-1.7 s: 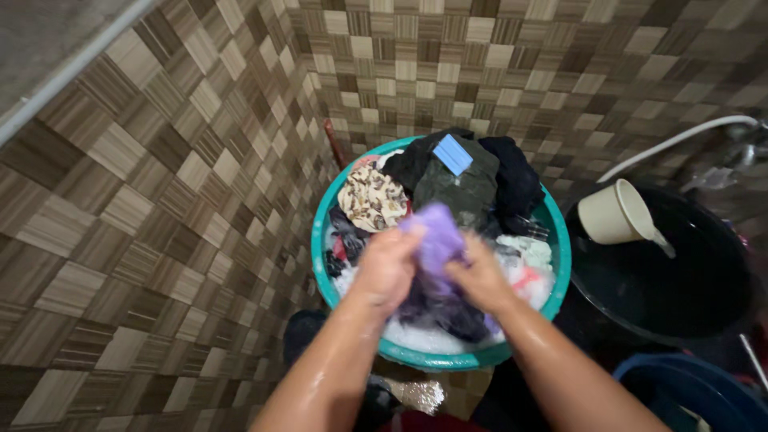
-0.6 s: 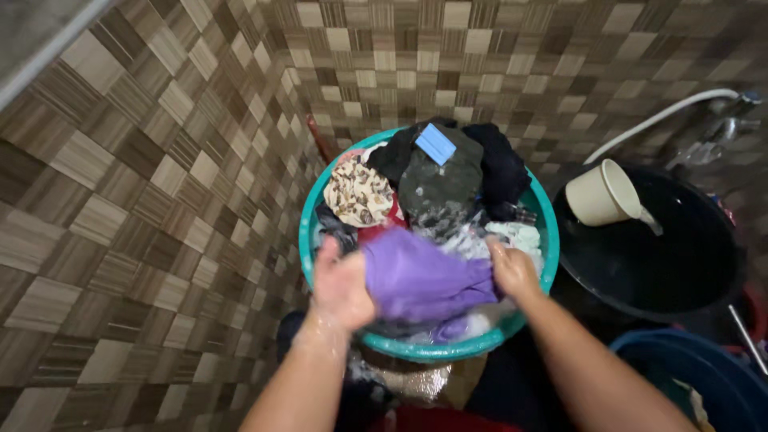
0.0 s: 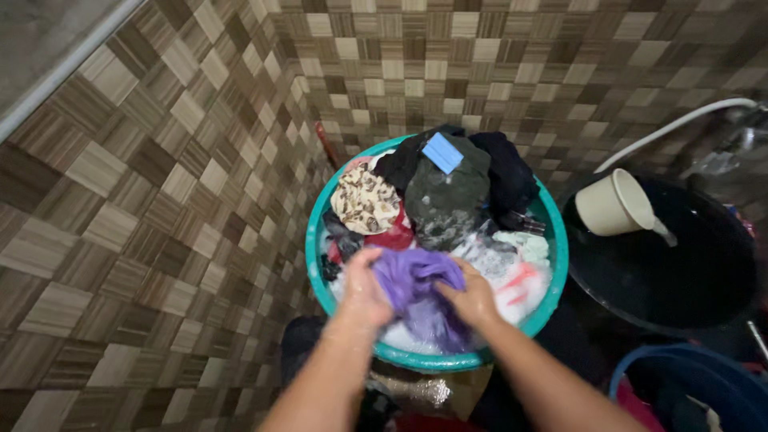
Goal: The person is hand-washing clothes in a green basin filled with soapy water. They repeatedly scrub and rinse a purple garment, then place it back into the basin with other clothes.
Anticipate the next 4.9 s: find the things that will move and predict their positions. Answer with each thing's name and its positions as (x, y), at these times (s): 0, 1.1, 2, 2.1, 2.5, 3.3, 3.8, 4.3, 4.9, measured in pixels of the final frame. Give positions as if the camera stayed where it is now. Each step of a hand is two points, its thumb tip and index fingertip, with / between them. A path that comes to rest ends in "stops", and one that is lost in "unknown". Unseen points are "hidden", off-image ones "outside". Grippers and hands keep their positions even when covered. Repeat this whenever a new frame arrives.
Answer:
purple garment: (422, 288) (414, 294) (436, 292) (423, 263) (428, 278) (457, 281) (452, 286) (424, 283) (438, 287)
left hand: (388, 247)/(413, 247) (412, 308)/(416, 303) (426, 253)/(445, 260) (426, 249)/(444, 256) (319, 262)/(376, 252) (397, 249)/(418, 261) (431, 249)/(457, 253) (406, 265)/(421, 269) (427, 265)/(443, 268)
right hand: (436, 285)/(438, 263) (428, 252)/(445, 252) (418, 234)/(429, 240) (396, 278)/(408, 271) (536, 225)/(530, 236) (397, 291)/(399, 271) (378, 323)/(388, 319) (468, 247)/(478, 246) (376, 336)/(380, 318)

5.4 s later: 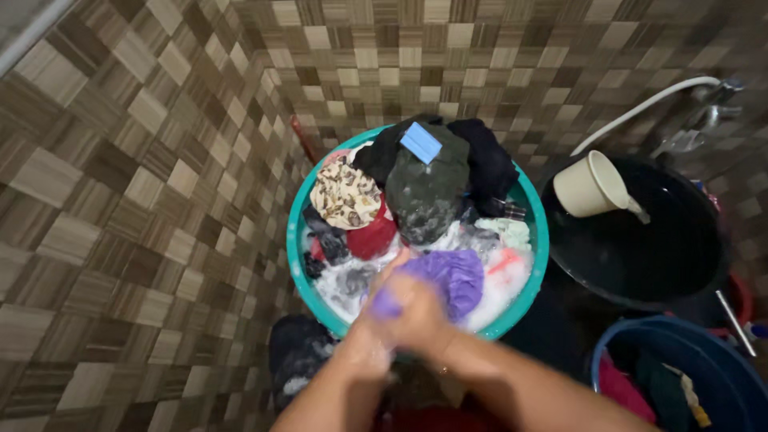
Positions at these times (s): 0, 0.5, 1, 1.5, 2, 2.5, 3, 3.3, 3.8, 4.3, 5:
purple garment: (438, 282) (398, 293) (407, 296) (431, 273) (398, 274) (382, 272) (414, 294) (419, 299) (400, 276) (414, 284) (408, 292)
left hand: (400, 252)/(427, 258) (328, 266)/(366, 263) (360, 278)/(371, 269) (401, 255)/(416, 260) (342, 256)/(368, 256) (329, 232)/(349, 227) (411, 266)/(430, 270) (390, 274)/(414, 272) (421, 283)/(430, 287) (411, 256)/(428, 258) (301, 261)/(370, 256)
right hand: (372, 317)/(379, 303) (424, 278)/(414, 259) (416, 282)/(411, 269) (387, 284)/(390, 273) (448, 265)/(453, 246) (416, 269)/(414, 254) (388, 275)/(393, 267) (431, 267)/(436, 269) (422, 247)/(436, 219) (370, 351)/(360, 327) (467, 263)/(456, 254)

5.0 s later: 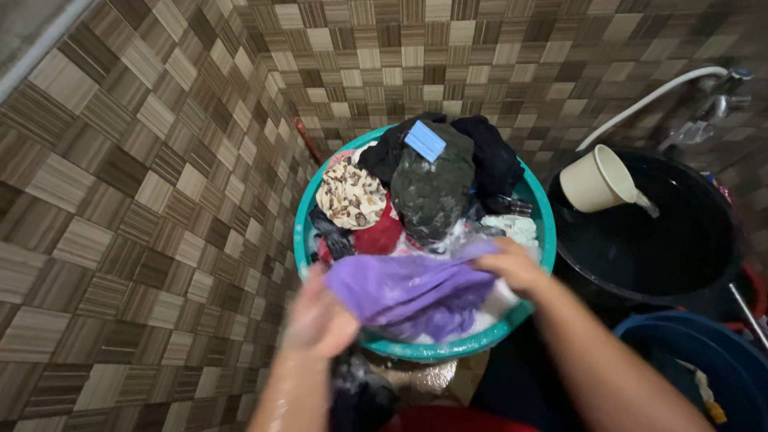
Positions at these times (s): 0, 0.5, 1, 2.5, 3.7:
purple garment: (414, 292) (426, 273) (436, 292) (450, 286) (437, 303)
left hand: (308, 261)/(376, 256) (425, 259)/(434, 258) (421, 268)/(432, 273) (384, 263)/(389, 263) (379, 263)/(375, 263)
right hand: (473, 262)/(461, 253) (413, 275)/(425, 243) (384, 323)/(385, 294) (396, 287)/(407, 251) (489, 286)/(486, 271)

